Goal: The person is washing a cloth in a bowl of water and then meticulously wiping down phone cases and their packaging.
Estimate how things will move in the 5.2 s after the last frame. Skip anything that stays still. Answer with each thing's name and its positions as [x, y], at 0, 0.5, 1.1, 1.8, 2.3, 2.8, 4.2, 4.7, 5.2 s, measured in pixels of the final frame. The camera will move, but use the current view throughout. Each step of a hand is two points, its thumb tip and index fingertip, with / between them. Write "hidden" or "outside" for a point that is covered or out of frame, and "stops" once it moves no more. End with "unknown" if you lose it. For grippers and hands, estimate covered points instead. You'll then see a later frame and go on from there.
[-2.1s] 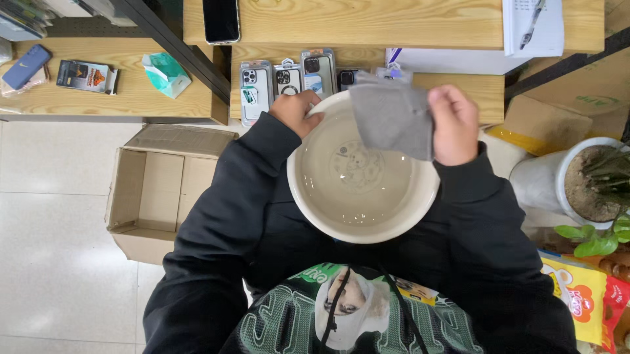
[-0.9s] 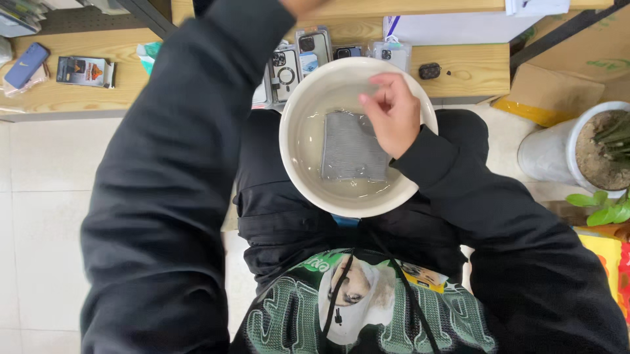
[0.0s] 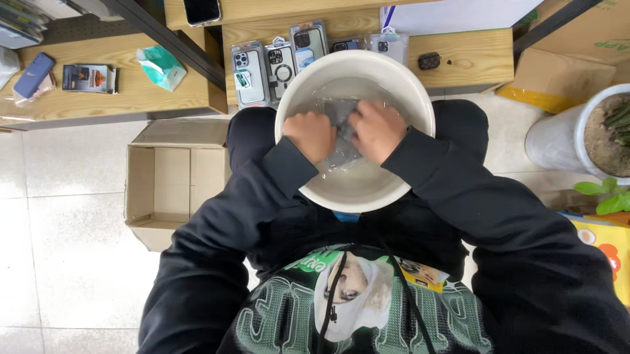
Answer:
gray cloth: [342, 133] [350, 120] [354, 111] [353, 123] [352, 111] [351, 128] [350, 137] [362, 136] [352, 128]
left hand: [333, 133]/[320, 139] [340, 97]/[333, 107] [348, 89]/[353, 102] [345, 103]/[334, 107] [339, 93]/[345, 104] [346, 92]/[354, 102] [350, 86]/[358, 98] [355, 96]/[363, 110] [345, 110]/[336, 113]
right hand: [354, 141]/[357, 125] [366, 110]/[378, 105] [358, 87]/[355, 94] [358, 113]/[369, 117] [358, 94]/[362, 94] [354, 92]/[351, 106] [358, 93]/[352, 105] [364, 91]/[354, 101] [364, 125]/[373, 120]

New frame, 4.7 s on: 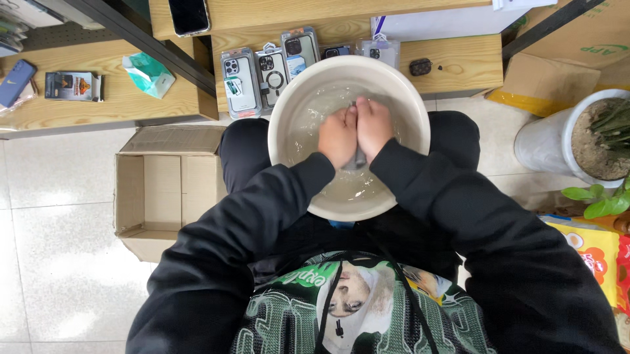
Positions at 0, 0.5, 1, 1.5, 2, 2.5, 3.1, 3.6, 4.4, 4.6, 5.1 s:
gray cloth: [356, 148] [346, 139] [349, 133] [350, 132] [350, 122] [345, 124] [346, 122] [346, 115] [354, 141] [345, 142] [344, 116]
left hand: [350, 109]/[358, 122] [339, 121]/[330, 124] [337, 136]/[326, 108] [336, 125]/[327, 126] [340, 113]/[329, 120] [340, 93]/[343, 105] [339, 104]/[329, 106] [326, 94]/[331, 101] [346, 102]/[355, 117] [341, 95]/[347, 110] [335, 115]/[323, 104]
right hand: [358, 103]/[349, 112] [359, 136]/[368, 131] [361, 117]/[362, 106] [367, 130]/[372, 120] [357, 115]/[366, 108] [354, 106]/[355, 109] [357, 122]/[371, 117] [354, 95]/[358, 100] [356, 100]/[352, 108] [349, 110]/[349, 117] [356, 118]/[362, 112]

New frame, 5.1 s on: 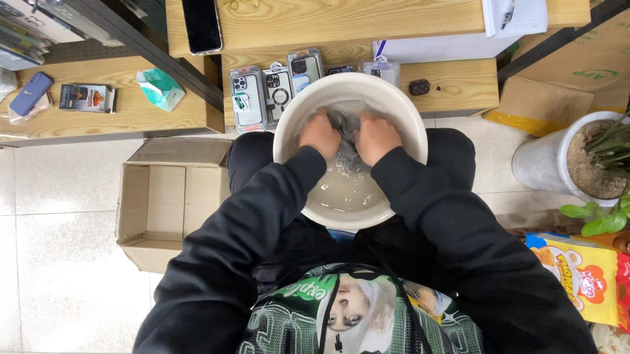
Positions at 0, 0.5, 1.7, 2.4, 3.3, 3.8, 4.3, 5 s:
gray cloth: [345, 133] [353, 139] [347, 149] [355, 134] [353, 156] [345, 138] [345, 141] [352, 136]
left hand: [337, 131]/[325, 121] [349, 106]/[352, 114] [342, 121]/[330, 125] [350, 110]/[351, 123] [349, 118]/[354, 129] [338, 135]/[332, 113] [336, 146]/[327, 131] [339, 140]/[352, 113]
right hand: [357, 135]/[363, 129] [362, 108]/[357, 122] [350, 135]/[360, 136] [365, 104]/[355, 116] [355, 115]/[350, 124] [355, 148]/[358, 129] [360, 140]/[356, 134] [354, 109]/[353, 110]

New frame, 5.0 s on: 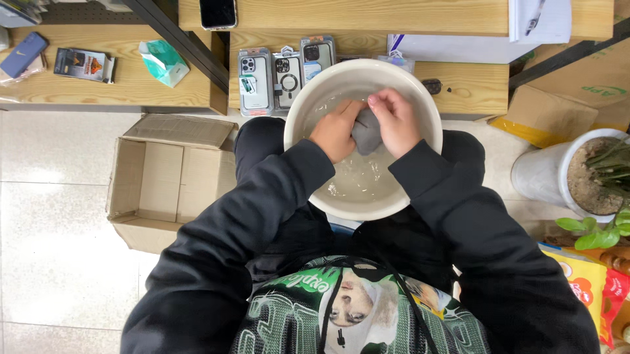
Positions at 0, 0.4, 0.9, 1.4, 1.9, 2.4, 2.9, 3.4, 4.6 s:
gray cloth: [366, 131] [366, 143] [358, 141] [351, 142] [383, 150] [362, 148] [354, 146] [361, 130] [357, 137]
left hand: [352, 134]/[369, 107] [363, 141]/[363, 120] [344, 133]/[345, 137] [354, 151]/[348, 133] [368, 138]/[382, 118] [355, 150]/[351, 146] [352, 157]/[348, 156] [355, 148]/[356, 124] [365, 158]/[355, 155]
right hand: [372, 102]/[371, 104] [357, 134]/[352, 136] [358, 149]/[367, 146] [358, 144]/[362, 135] [362, 146]/[363, 147] [360, 153]/[366, 154] [365, 152]/[371, 148] [369, 143]/[376, 138] [371, 139]/[376, 135]

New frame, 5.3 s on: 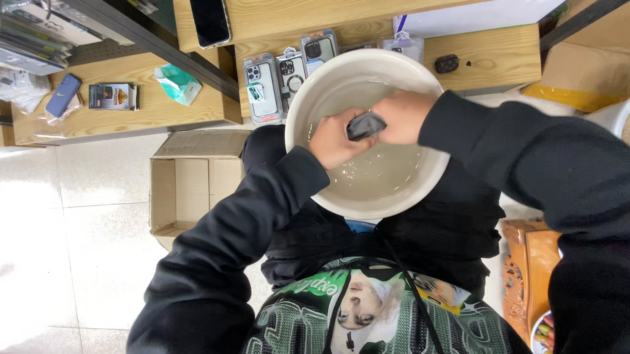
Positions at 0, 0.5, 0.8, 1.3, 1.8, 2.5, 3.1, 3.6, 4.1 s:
gray cloth: [364, 126] [397, 142] [397, 155] [358, 127] [358, 135] [359, 128] [359, 129] [362, 129] [372, 108]
left hand: [376, 145]/[368, 124] [369, 136]/[385, 115] [374, 141]/[386, 120] [359, 135]/[349, 135] [379, 154]/[362, 157] [379, 143]/[355, 146] [377, 140]/[362, 152] [379, 145]/[365, 153] [358, 139]/[357, 111]
right hand: [384, 140]/[385, 131] [378, 153]/[387, 149] [375, 170]/[392, 162] [364, 120]/[372, 123] [362, 120]/[364, 119] [371, 107]/[382, 119] [373, 122]/[377, 122] [381, 127]/[376, 116] [397, 115]/[396, 99]

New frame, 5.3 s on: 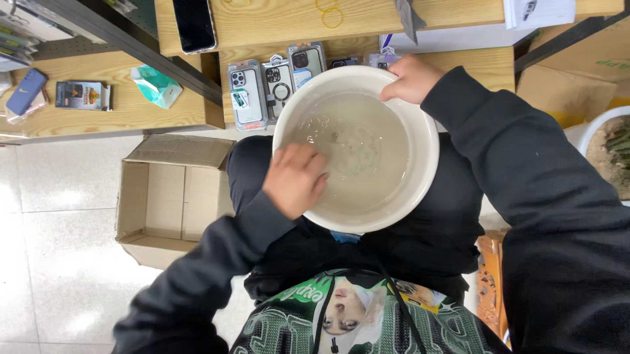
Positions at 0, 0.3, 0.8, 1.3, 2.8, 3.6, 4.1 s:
round white plastic basin: [355, 148] [355, 147] [403, 96] [569, 108] [522, 157] [501, 142] [501, 142]
left hand: [324, 181]/[322, 169] [316, 241]/[310, 236] [324, 167]/[314, 173] [418, 81]/[405, 85] [365, 157]/[360, 156] [363, 154]/[360, 154] [381, 107]/[378, 107]
right hand: [382, 105]/[401, 98] [390, 104]/[411, 94] [478, 68]/[480, 76] outside [497, 194]/[498, 199] [534, 172]/[526, 175] [549, 55]/[557, 55]

